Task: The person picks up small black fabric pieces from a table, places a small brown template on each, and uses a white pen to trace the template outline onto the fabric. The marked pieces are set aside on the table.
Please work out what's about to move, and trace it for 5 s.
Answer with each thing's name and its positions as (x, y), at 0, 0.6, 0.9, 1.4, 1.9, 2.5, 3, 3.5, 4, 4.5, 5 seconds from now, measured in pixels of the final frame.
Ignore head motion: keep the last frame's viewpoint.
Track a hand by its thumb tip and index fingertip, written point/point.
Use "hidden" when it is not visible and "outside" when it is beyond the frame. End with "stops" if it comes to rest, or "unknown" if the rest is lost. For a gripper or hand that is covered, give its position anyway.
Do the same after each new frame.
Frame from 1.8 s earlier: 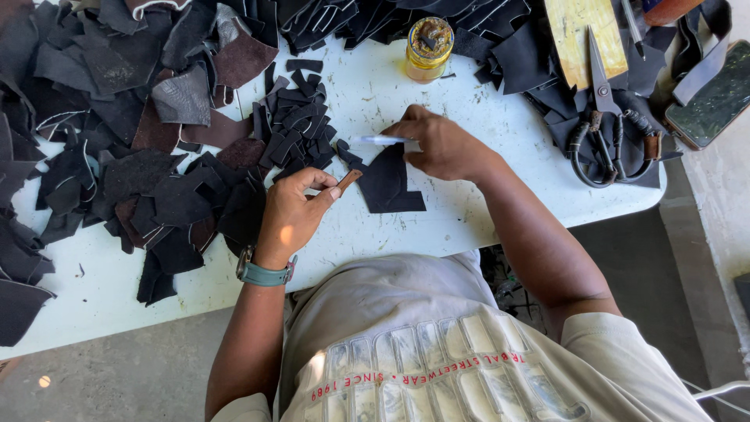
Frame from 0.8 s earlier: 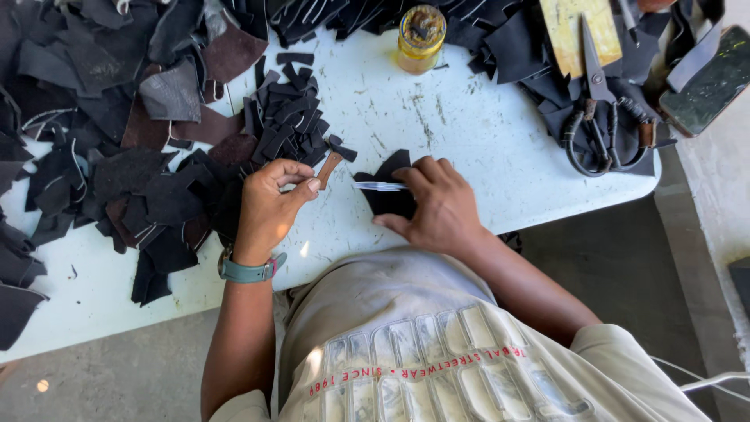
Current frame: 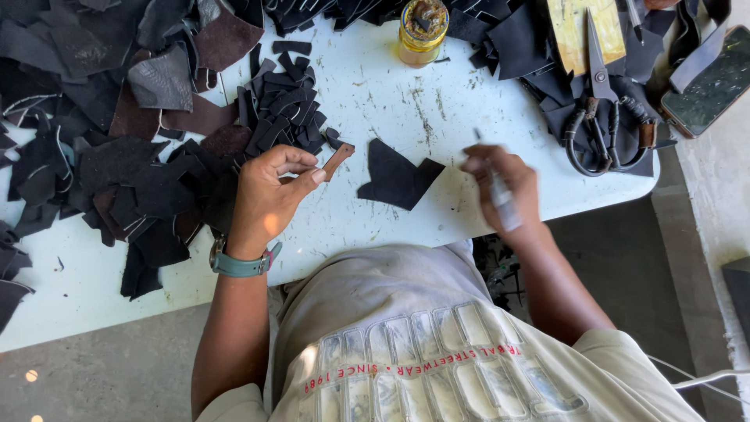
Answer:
black fabric piece: (397, 177) (397, 177) (397, 177) (396, 170) (395, 167) (359, 170) stops
small brown template: (336, 162) (338, 176) (394, 191) (395, 193) (395, 191) hidden hidden hidden hidden (402, 190) (405, 191)
white pen: (497, 185) (570, 125) (552, 127) (482, 162) (461, 166) (381, 168) (368, 174) (391, 159) (370, 161) (435, 160) (433, 175)
left hand: (320, 174)/(313, 163) (321, 185)/(316, 172) (376, 192)/(371, 179) (378, 189)/(372, 174) (374, 185)/(375, 179) (416, 245)/(409, 232) (414, 243)/(411, 239) (409, 235)/(402, 202) (411, 237)/(402, 201) (390, 207)/(396, 191) (385, 200)/(405, 191)
right hand: (471, 160)/(464, 155) (542, 118)/(525, 106) (529, 121)/(510, 113) (448, 179)/(447, 178) (430, 184)/(433, 179) (374, 191)/(374, 184) (363, 194)/(366, 187) (383, 178)/(386, 175) (372, 184)/(379, 177) (422, 178)/(421, 170) (422, 190)/(422, 183)

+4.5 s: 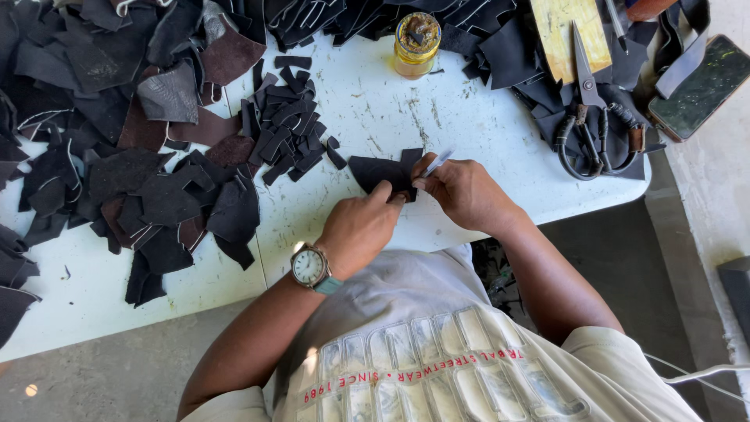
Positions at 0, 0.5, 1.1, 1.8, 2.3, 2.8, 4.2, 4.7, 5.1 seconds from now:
black fabric piece: (386, 173) (386, 173) (386, 173) (386, 173) (386, 173) (386, 173) (386, 173) (386, 173) (402, 177)
small brown template: (401, 197) (403, 198) hidden hidden (397, 196) hidden (382, 170) (394, 143) (377, 163)
white pen: (432, 168) (431, 182) (414, 191) (426, 190) (450, 150) (372, 173) (513, 135) (507, 145) (465, 145)
left hand: (389, 214)/(396, 199) (385, 207)/(404, 198) (381, 202)/(396, 190) (379, 201)/(398, 193) (386, 217)/(392, 209) (408, 240)/(404, 217) (374, 181)/(368, 177) (380, 151)/(378, 141) (366, 174)/(360, 163)
right hand: (420, 185)/(419, 178) (421, 197)/(420, 190) (396, 206)/(396, 202) (406, 203)/(405, 201) (421, 172)/(419, 170) (365, 199)/(368, 193) (490, 144)/(482, 145) (481, 150)/(473, 148) (437, 170)/(456, 140)

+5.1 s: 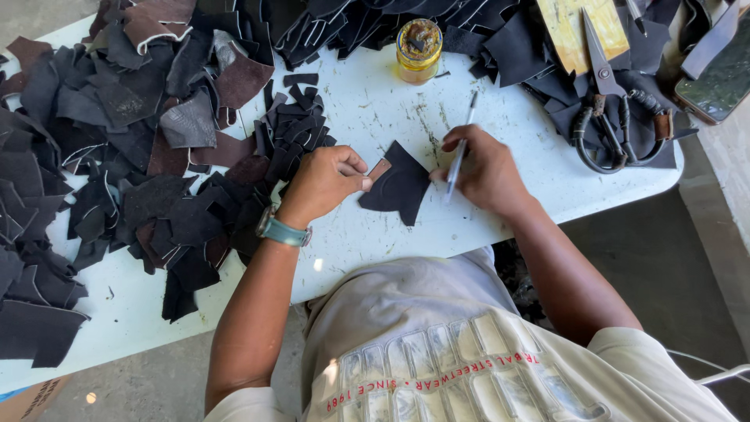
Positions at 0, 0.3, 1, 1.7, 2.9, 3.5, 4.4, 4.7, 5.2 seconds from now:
black fabric piece: (397, 184) (398, 180) (398, 180) (398, 180) (387, 179) (389, 187) (392, 184) (374, 185) (374, 185)
small brown template: (377, 171) (383, 198) (383, 203) (388, 198) (364, 185) (336, 178) (409, 187) (415, 180) hidden
white pen: (462, 147) (460, 147) (455, 150) (491, 137) (389, 187) (378, 165) (471, 151) (463, 151) (395, 157)
left hand: (366, 183)/(361, 172) (371, 198)/(373, 193) (370, 197)/(373, 196) (377, 204)/(382, 201) (352, 192)/(348, 191) (323, 190)/(320, 181) (396, 188)/(384, 174) (406, 200)/(405, 201) (436, 227)/(430, 221)
right hand: (436, 173)/(452, 142) (438, 161)/(450, 140) (431, 167)/(443, 147) (465, 125)/(454, 115) (395, 222)/(405, 173) (405, 156)/(370, 148) (440, 174)/(448, 167) (434, 172)/(439, 167) (389, 186)/(390, 176)

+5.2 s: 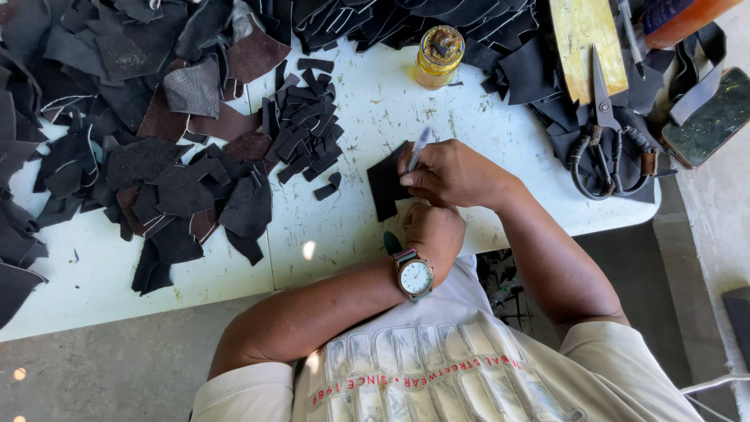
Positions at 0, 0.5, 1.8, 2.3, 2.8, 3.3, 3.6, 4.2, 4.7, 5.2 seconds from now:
small brown template: hidden hidden (434, 180) (433, 182) hidden hidden hidden (422, 183) (414, 185) (426, 182)
white pen: (416, 154) (407, 163) (465, 145) (462, 158) (444, 171) (444, 175) (444, 171) (462, 159) (448, 166) (472, 152)
left hand: (438, 229)/(433, 222) (437, 231)/(432, 230) (420, 209)/(420, 191) (413, 194)/(419, 187) (417, 185)/(425, 175) (415, 184)/(425, 175) (415, 186)/(426, 176) (410, 186)/(424, 175) stops
right hand: (406, 182)/(407, 171) (400, 186)/(402, 177) (450, 168)/(451, 159) (450, 179)/(450, 169) (423, 189)/(426, 182) (421, 192)/(422, 185) (424, 189)/(423, 184) (446, 180)/(446, 173) (431, 184)/(431, 178) (451, 177)/(450, 170)

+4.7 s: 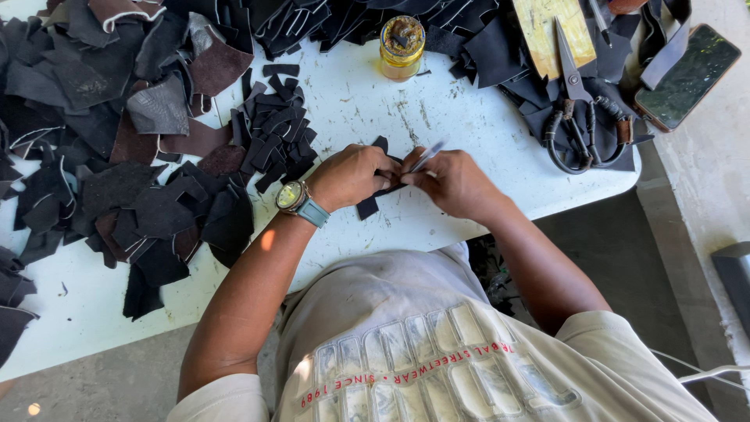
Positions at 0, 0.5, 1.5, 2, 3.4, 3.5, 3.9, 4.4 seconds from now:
small brown template: (393, 182) (404, 177) (407, 175) (408, 174) (366, 150) (373, 156) (381, 178) (382, 178)
white pen: (423, 159) (445, 144) (384, 157) (433, 133) (443, 171) (446, 172) (479, 141) (450, 157)
left hand: (390, 183)/(399, 175) (387, 183)/(403, 175) (420, 226)/(418, 226) (404, 204)/(398, 187) (353, 157)/(350, 147) (354, 163)/(351, 150) (367, 181)/(358, 168) (369, 178)/(363, 164)
right hand: (408, 180)/(408, 173) (428, 170)/(426, 163) (377, 182)/(379, 173) (416, 160)/(420, 155) (413, 186)/(414, 158) (415, 185)/(415, 159) (443, 142)/(434, 135) (416, 176)/(418, 168)

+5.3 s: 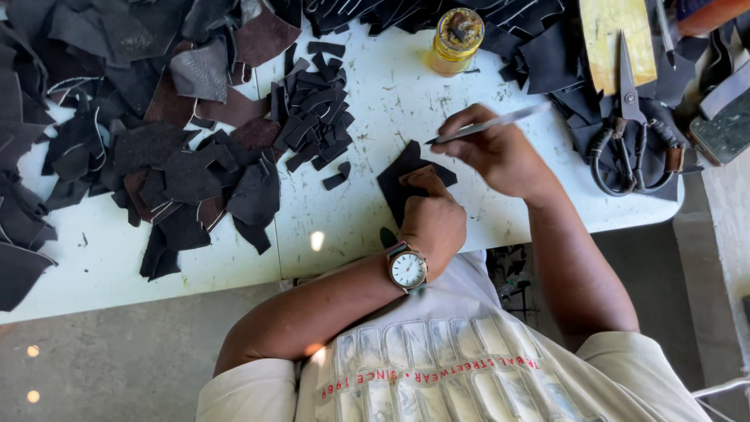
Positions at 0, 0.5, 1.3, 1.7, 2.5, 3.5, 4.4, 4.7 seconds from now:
small brown template: (416, 177) (415, 177) (415, 178) (420, 176) (431, 171) hidden (422, 170) (420, 169)
white pen: (489, 123) (407, 160) (438, 133) (402, 149) (461, 143) (441, 159) (460, 148) (460, 148)
left hand: (445, 213)/(427, 197) (451, 230)/(448, 234) (441, 216)/(427, 198) (455, 217)/(438, 216) (410, 179)/(437, 173) (412, 178)/(414, 170) (404, 182)/(421, 169) (406, 176)/(421, 167)
right hand: (452, 143)/(448, 135) (399, 183)/(399, 176) (424, 159)/(428, 152) (400, 172)/(403, 162) (447, 163)/(448, 158) (420, 182)/(421, 174) (446, 170)/(448, 163) (442, 170)/(444, 161)

